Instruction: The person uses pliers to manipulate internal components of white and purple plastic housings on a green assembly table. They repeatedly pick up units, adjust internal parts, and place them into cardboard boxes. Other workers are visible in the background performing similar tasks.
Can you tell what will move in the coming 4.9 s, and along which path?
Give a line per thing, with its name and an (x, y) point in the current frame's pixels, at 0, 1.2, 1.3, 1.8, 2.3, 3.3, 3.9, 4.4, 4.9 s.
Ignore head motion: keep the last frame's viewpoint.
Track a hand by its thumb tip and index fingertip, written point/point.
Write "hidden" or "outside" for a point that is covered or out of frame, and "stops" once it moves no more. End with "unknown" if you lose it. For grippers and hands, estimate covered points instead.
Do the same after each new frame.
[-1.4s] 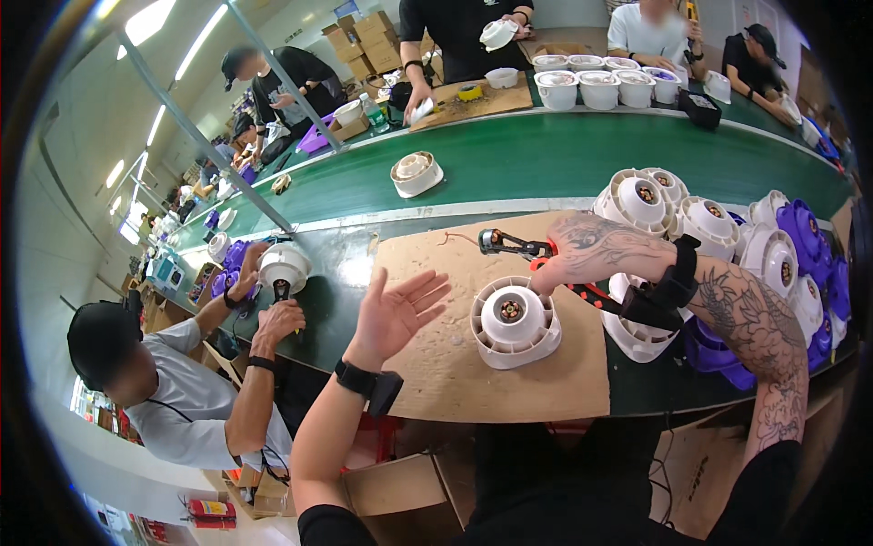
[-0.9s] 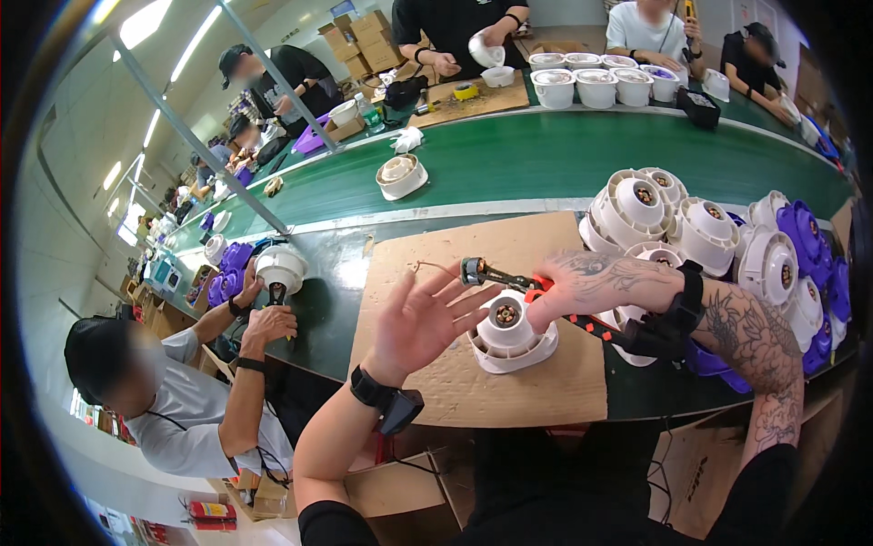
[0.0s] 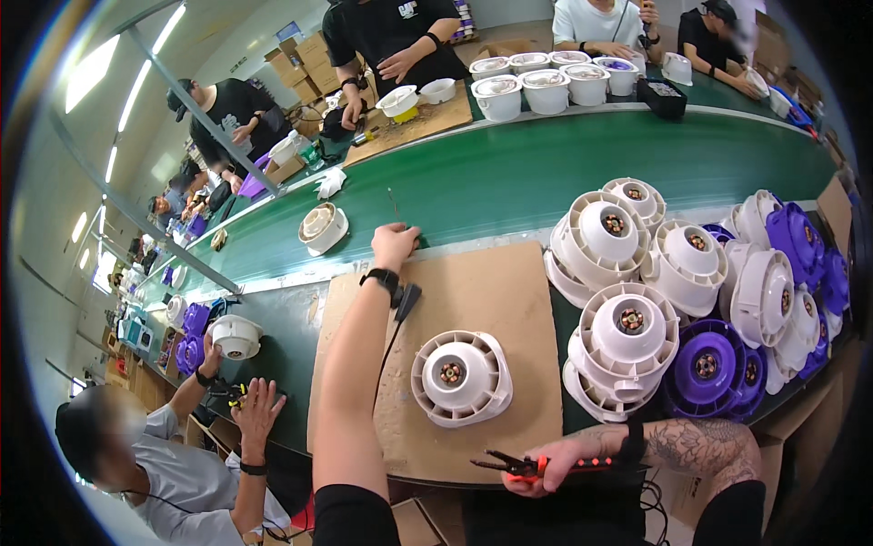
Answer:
orange-handled pliers: (525, 468) (537, 447) (533, 447) (544, 442) (554, 433) (546, 453) (532, 458) (502, 381) (508, 387)
open cardboard box: (416, 526) (416, 526) (416, 526) (416, 526) (416, 526) outside (387, 534) stops
left hand: (416, 232)/(407, 228) (371, 370)/(361, 336) (370, 397)/(352, 357) (360, 459)/(343, 430) (438, 505)/(412, 493) (447, 486)/(431, 485) (462, 484)/(456, 474) (511, 526)/(515, 524) (376, 327)/(369, 313)
right hand: (550, 494)/(526, 490) (559, 464)/(535, 469) (560, 466)/(534, 471) (577, 458)/(545, 465) (583, 448)/(553, 458) (579, 481)/(545, 476) (553, 488)/(527, 486) (474, 410)/(503, 355) (493, 415)/(509, 345)

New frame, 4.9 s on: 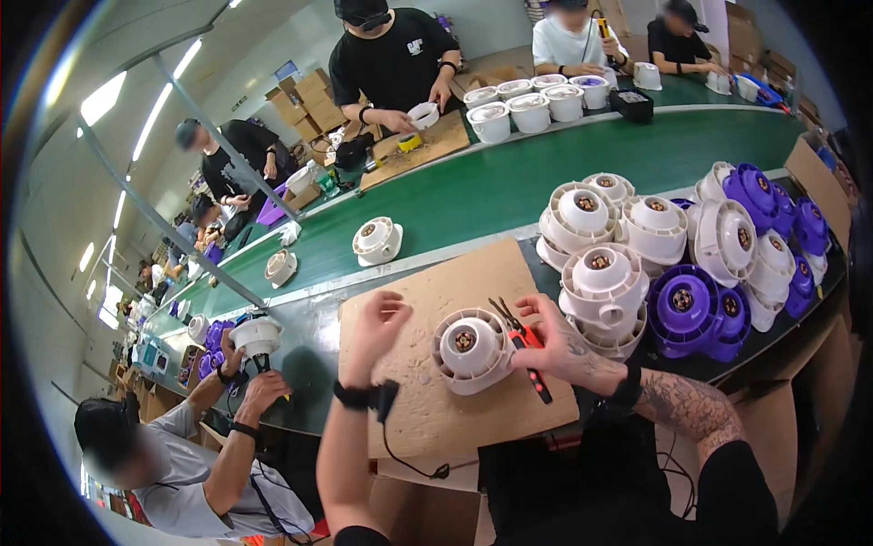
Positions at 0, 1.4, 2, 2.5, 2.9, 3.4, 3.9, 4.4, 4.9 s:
orange-handled pliers: (521, 339) (541, 336) (492, 354) (503, 353) (520, 370) (561, 404) (540, 361) (547, 383) (539, 394)
white plastic housing: (377, 240) (380, 239) (413, 338) (438, 338) (426, 322) (351, 290) (411, 275) (411, 275) (414, 211)
small copper-wound motor stator: (367, 231) (372, 230) (438, 345) (479, 344) (492, 337) (525, 362) (497, 317) (414, 318) (436, 251)
left hand: (408, 308)/(401, 299) (385, 271)/(368, 266) (404, 393)/(395, 385) (430, 389)/(421, 379) (413, 381)/(416, 367) (360, 324)/(339, 317) (413, 304)/(385, 278) (414, 344)/(411, 329) (435, 240)/(423, 235)
right hand: (511, 359)/(519, 308) (525, 369)/(529, 342) (522, 381)/(516, 331) (536, 388)/(533, 339) (514, 392)/(519, 396) (571, 438)/(548, 428) (548, 390)/(533, 384) (569, 415)/(535, 408) (558, 424)/(531, 419)

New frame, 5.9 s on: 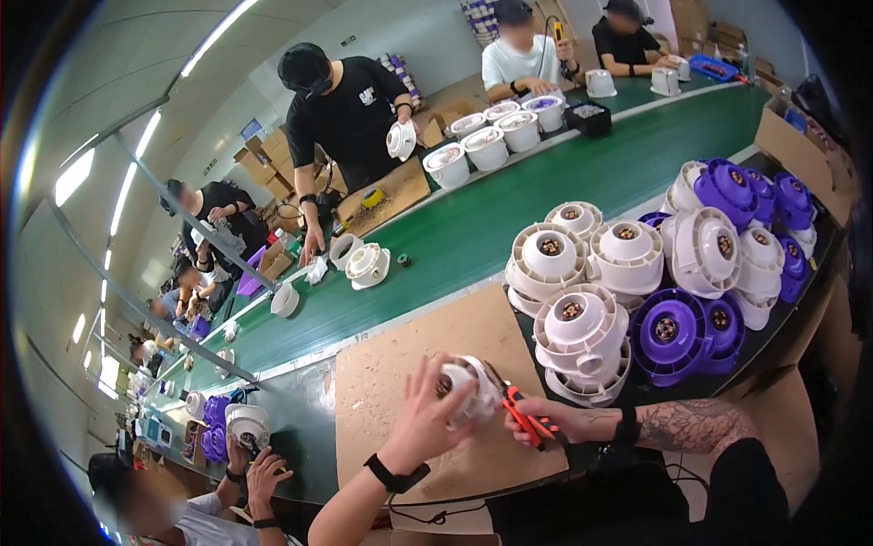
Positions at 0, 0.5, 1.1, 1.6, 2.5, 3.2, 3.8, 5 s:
orange-handled pliers: (516, 404) (492, 387) stops
white plastic housing: (467, 390) (402, 318) stops
stack of white housings: (581, 340) (581, 340) (580, 338) (593, 382) (588, 380) (549, 483) outside hidden
stack of purple housings: (682, 332) (682, 332) (685, 332) (706, 365) (710, 367) (708, 367) (729, 318) (713, 367)
stack of white housings: (704, 248) (704, 248) (704, 248) (704, 248) (705, 271) (722, 265) (730, 223) (700, 266)
left hand: (470, 422)/(476, 381) (468, 400)/(452, 363) (609, 393)/(560, 337) (607, 441)/(569, 392) (629, 433)/(567, 389) (590, 533)/(504, 520) outside (708, 298)/(671, 256)
right hand: (513, 409)/(496, 414) (501, 458)/(501, 406) (687, 352)/(725, 312) (710, 388)/(733, 341) (717, 352)/(743, 278) (736, 337)/(746, 268) (746, 291)/(752, 239) (719, 352)/(738, 273)

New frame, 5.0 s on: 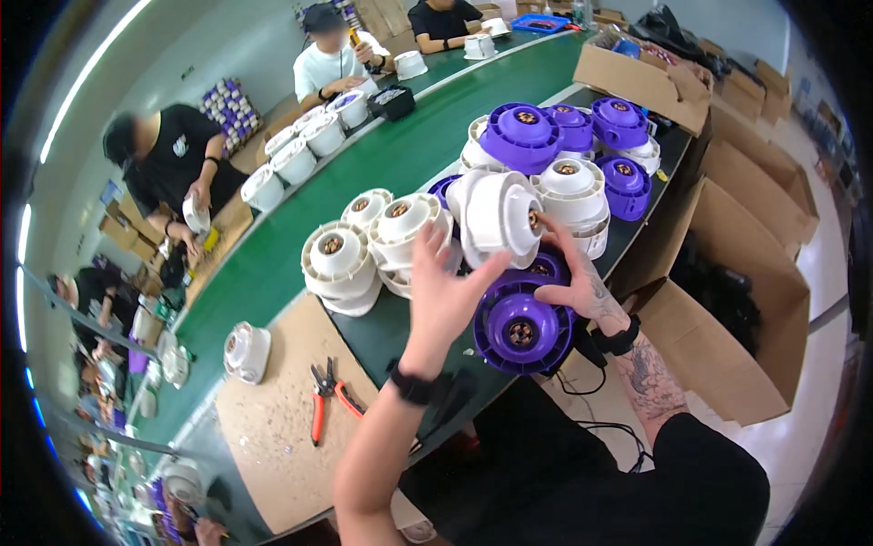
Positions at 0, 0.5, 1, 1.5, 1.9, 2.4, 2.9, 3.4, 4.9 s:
stack of purple housings: (525, 318) (535, 307) (490, 344) outside (439, 541) (434, 515) (442, 518) stops
stack of white housings: (496, 218) (446, 330) (505, 430) outside outside (414, 534) hidden hidden hidden
stack of white housings: (340, 266) (340, 266) (340, 266) (340, 266) (340, 266) (340, 266) (340, 266) (340, 266) (475, 336)
stack of white housings: (408, 239) (408, 239) (408, 239) (408, 239) (408, 239) (408, 239) (408, 239) (408, 239) (588, 330)
left hand: (496, 251)/(448, 221) (398, 362)/(418, 326) (458, 451)/(455, 375) outside outside (432, 535)/(441, 522) (346, 524)/(335, 514) (300, 327)/(300, 315) (445, 350)/(453, 315)
right hand: (537, 298)/(542, 213) (544, 300)/(546, 250) (535, 362)/(514, 326) outside outside/(426, 540) (429, 544)/(434, 532) outside/(380, 531) (404, 206)/(418, 198) (628, 318)/(600, 309)

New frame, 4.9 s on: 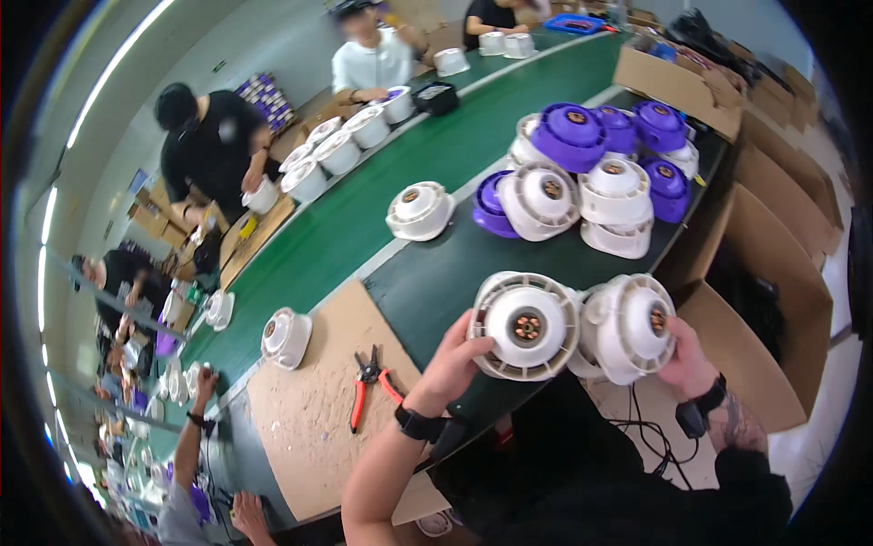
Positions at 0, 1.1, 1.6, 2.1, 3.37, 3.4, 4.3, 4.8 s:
stack of white housings: (524, 326) outside (472, 538) (445, 541) hidden hidden hidden hidden
stack of white housings: (626, 328) (441, 543) (446, 521) (419, 532) hidden hidden hidden hidden
stacked white and purple housings: (529, 202) (529, 202) (529, 202) (529, 202) (526, 205) (537, 203) (569, 311) (570, 327)
stack of white housings: (615, 205) (615, 205) (615, 205) (615, 205) (610, 211) (620, 210) (640, 256) (650, 290)
left hand: (492, 339)/(500, 306) outside (463, 545)/(473, 534) outside/(454, 542) (519, 181)/(489, 174) (528, 186)/(496, 177) (562, 279)/(547, 261) (554, 294)/(562, 285)
right hand: (665, 317)/(638, 308) (429, 533)/(424, 527) (433, 526)/(446, 519) outside (630, 194)/(637, 184) (638, 197)/(642, 186) (672, 253)/(663, 240) (690, 297)/(664, 278)

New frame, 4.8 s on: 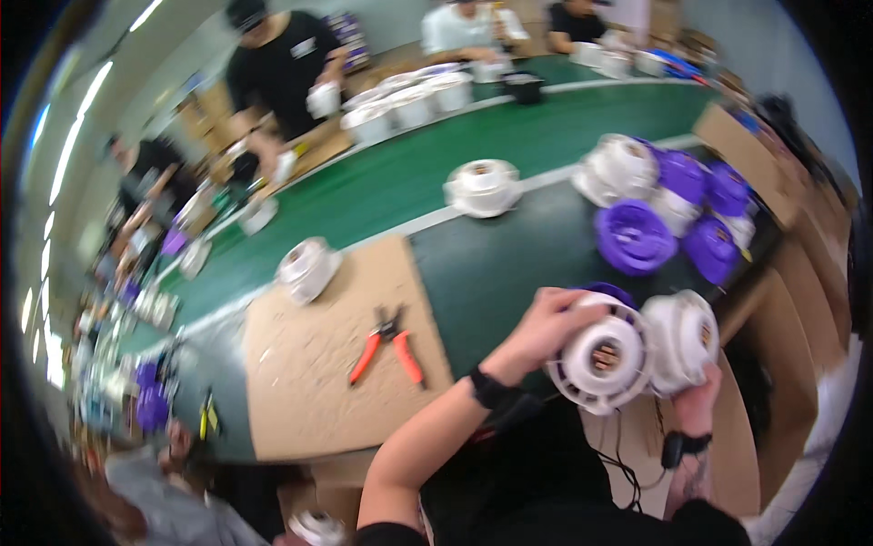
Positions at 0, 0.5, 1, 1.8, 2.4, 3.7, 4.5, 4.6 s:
stacked white and purple housings: (600, 349) (431, 493) outside (425, 513) hidden hidden hidden hidden
stack of white housings: (678, 341) (557, 457) (405, 534) (411, 489) hidden hidden hidden hidden
white plastic housing: (483, 187) (483, 187) (483, 187) (483, 187) (483, 187) (498, 206) (344, 520) (352, 537)
purple plastic housing: (634, 236) (634, 236) (634, 236) (634, 236) (634, 236) (664, 288) (391, 501) (377, 506)
left hand: (600, 313)/(607, 308) (395, 517)/(415, 466) outside (418, 523)/(437, 514) (322, 472)/(316, 463) (492, 234)/(480, 220) (370, 542)/(355, 537) (374, 543)/(365, 543)
right hand: (709, 361)/(690, 335) (612, 474)/(528, 432) (384, 524)/(378, 515) (396, 483)/(416, 480) (384, 545)/(374, 539) (700, 307)/(669, 280) (407, 485)/(400, 486) (385, 495)/(389, 496)

